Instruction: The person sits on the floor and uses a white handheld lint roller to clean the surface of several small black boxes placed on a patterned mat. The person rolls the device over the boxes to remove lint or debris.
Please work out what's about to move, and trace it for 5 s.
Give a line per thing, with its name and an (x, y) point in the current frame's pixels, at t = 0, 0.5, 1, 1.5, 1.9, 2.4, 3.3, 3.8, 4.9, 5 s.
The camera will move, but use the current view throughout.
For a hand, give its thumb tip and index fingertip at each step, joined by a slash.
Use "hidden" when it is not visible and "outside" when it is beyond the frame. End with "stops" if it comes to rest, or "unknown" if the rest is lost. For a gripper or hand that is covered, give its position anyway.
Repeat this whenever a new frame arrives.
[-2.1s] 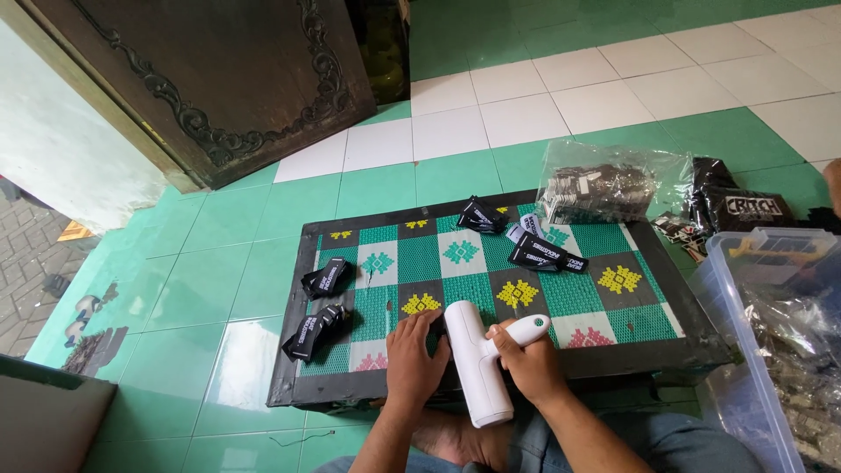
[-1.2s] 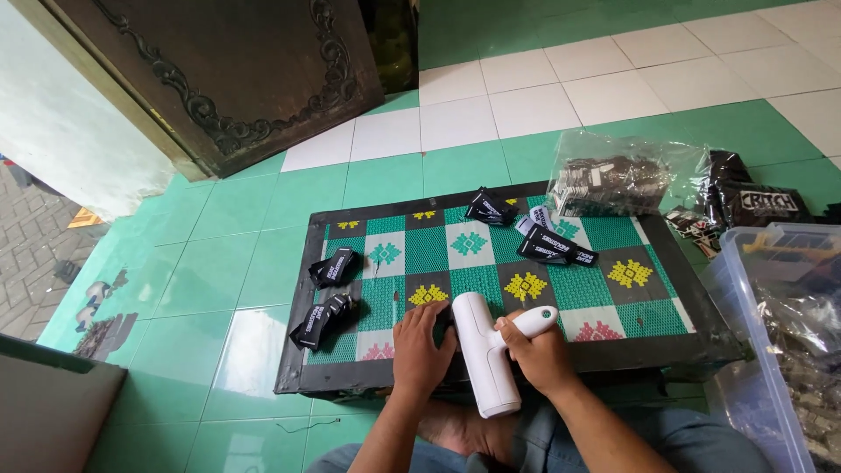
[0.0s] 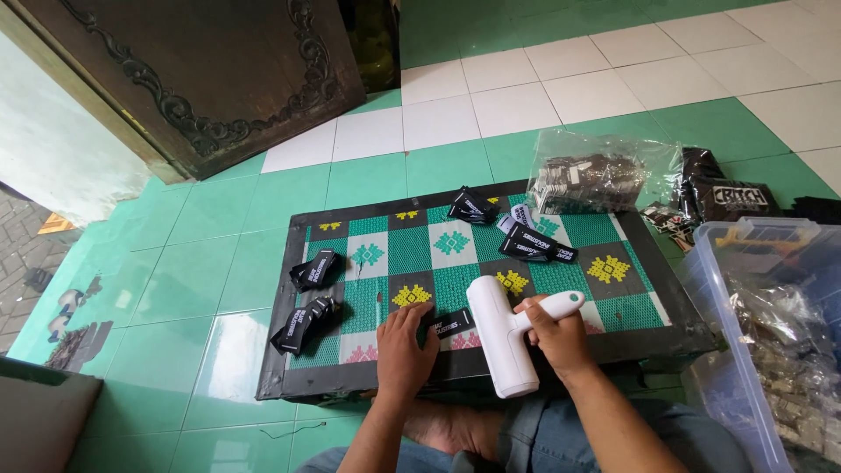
white lint roller: (506, 330) (507, 330) (508, 331) (508, 331) (508, 331) (508, 329) (472, 330) (472, 330) (482, 329) (482, 328)
black woven label with white back: (452, 323) (440, 321) (431, 315) (432, 324) (438, 321) (451, 325) (438, 325) (439, 327) (445, 331) (446, 330)
left hand: (432, 329)/(430, 305) (428, 335)/(432, 307) (422, 332)/(429, 311) (424, 329)/(426, 316) (434, 330)/(430, 305) (440, 332)/(434, 302) (444, 336)/(415, 289) (445, 335)/(424, 292) stops
right hand: (528, 303)/(521, 309) (533, 302)/(521, 311) (533, 304)/(521, 314) (532, 305)/(520, 314) (532, 305)/(521, 315) (535, 303)/(522, 312) (479, 305)/(480, 312) (472, 307)/(477, 311) (490, 306)/(493, 311) (490, 305)/(494, 311)

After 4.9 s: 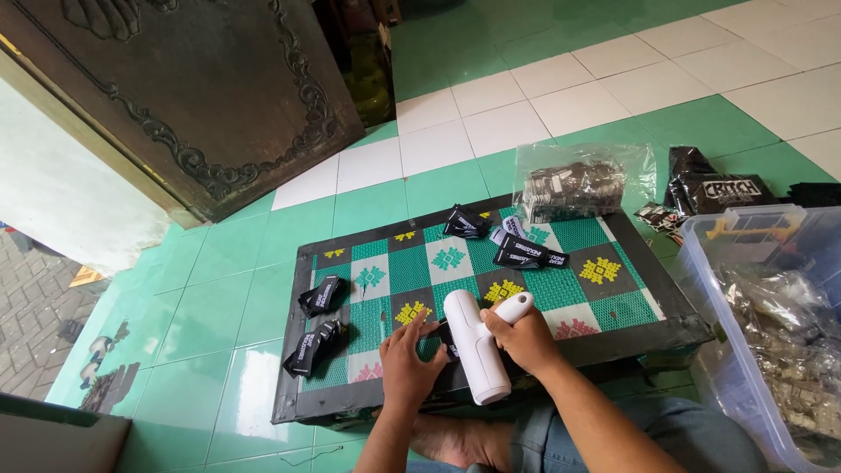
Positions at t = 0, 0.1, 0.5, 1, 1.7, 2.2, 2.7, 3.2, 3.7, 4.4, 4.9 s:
right hand: (485, 315)/(489, 320) (485, 314)/(490, 320) (522, 297)/(506, 310) (512, 303)/(500, 317) (480, 317)/(485, 327) (467, 318)/(472, 330) (482, 301)/(478, 311) (493, 294)/(480, 305) (479, 304)/(479, 313) (492, 295)/(486, 306) (492, 300)/(488, 310)

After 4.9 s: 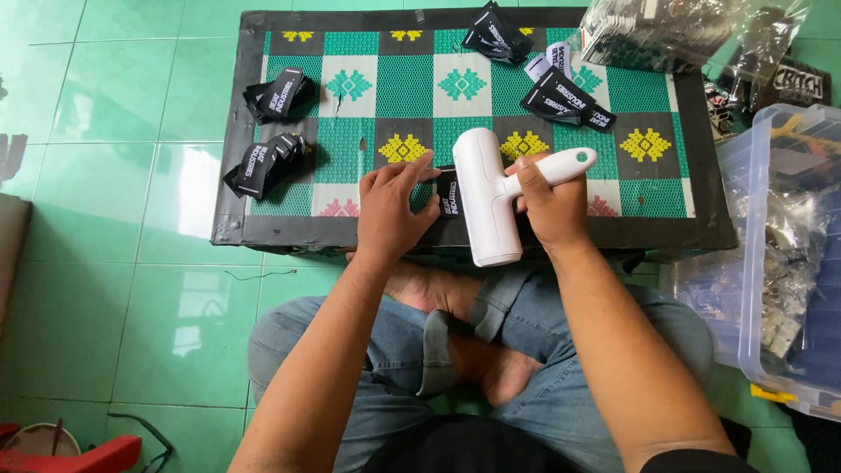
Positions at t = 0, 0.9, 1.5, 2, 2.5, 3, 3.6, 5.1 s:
white lint roller: (495, 192) (481, 209) (486, 208) (492, 201) (522, 194) (524, 194) (528, 196) (500, 207)
black woven label with white back: (449, 194) (440, 196) (442, 196) (448, 197) (455, 227) (452, 199) (452, 215) (452, 209)
left hand: (434, 200)/(433, 157) (434, 206)/(431, 157) (434, 204)/(430, 156) (435, 203)/(433, 158) (462, 265)/(461, 224) (421, 205)/(404, 159) (433, 242)/(434, 222) (442, 256)/(447, 224)
right hand: (521, 157)/(509, 169) (507, 175)/(494, 185) (510, 175)/(501, 185) (519, 169)/(513, 170) (565, 160)/(541, 168) (571, 162)/(545, 169) (579, 163)/(549, 172) (529, 177)/(515, 187)

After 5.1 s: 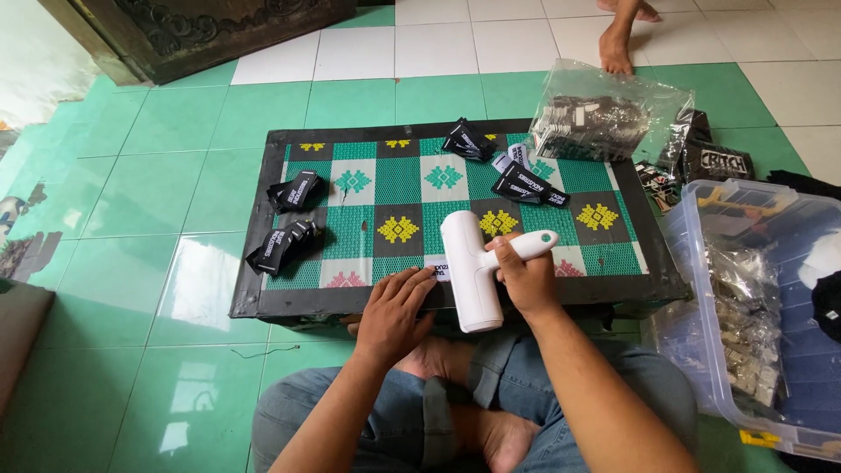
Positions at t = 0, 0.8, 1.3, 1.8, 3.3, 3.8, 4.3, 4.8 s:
white lint roller: (477, 265) (470, 273) (477, 272) (478, 278) (467, 277) (494, 265) stops
left hand: (432, 312)/(435, 283) (429, 308)/(434, 277) (430, 310)/(434, 278) (429, 309)/(434, 281) (426, 308)/(432, 278) (432, 309)/(430, 281) (439, 314)/(433, 281) (415, 266)/(427, 247)
right hand: (498, 239)/(488, 248) (490, 244)/(479, 254) (500, 243)/(488, 253) (497, 249)/(488, 261) (486, 248)/(476, 257) (525, 236)/(509, 244) stops

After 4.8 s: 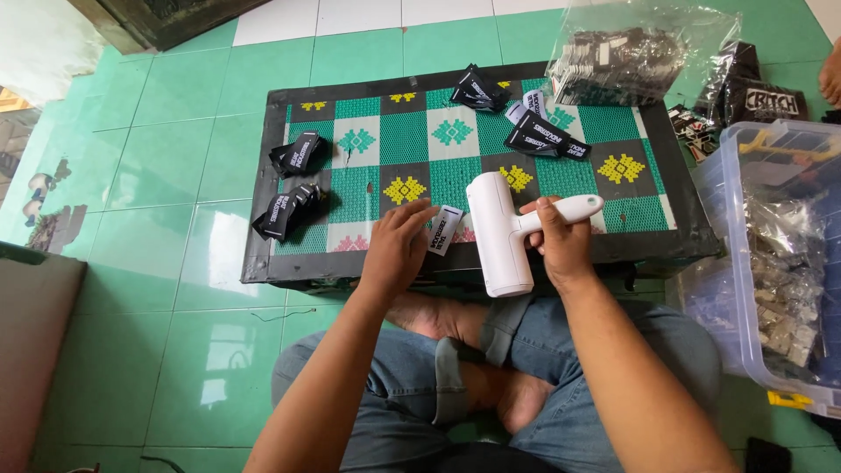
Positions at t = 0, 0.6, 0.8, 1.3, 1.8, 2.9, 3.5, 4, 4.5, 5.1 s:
white lint roller: (506, 230) (487, 226) (470, 230) (466, 231) (478, 231) (497, 225) (490, 224) (473, 228) (484, 226) (471, 230)
right hand: (542, 198)/(524, 206) (523, 193)/(504, 202) (496, 203)/(484, 212) (484, 204)/(483, 214) (493, 202)/(490, 216) (533, 195)/(514, 203) (527, 193)/(508, 203) (493, 202)/(487, 214) (503, 198)/(498, 211) (489, 202)/(482, 211)

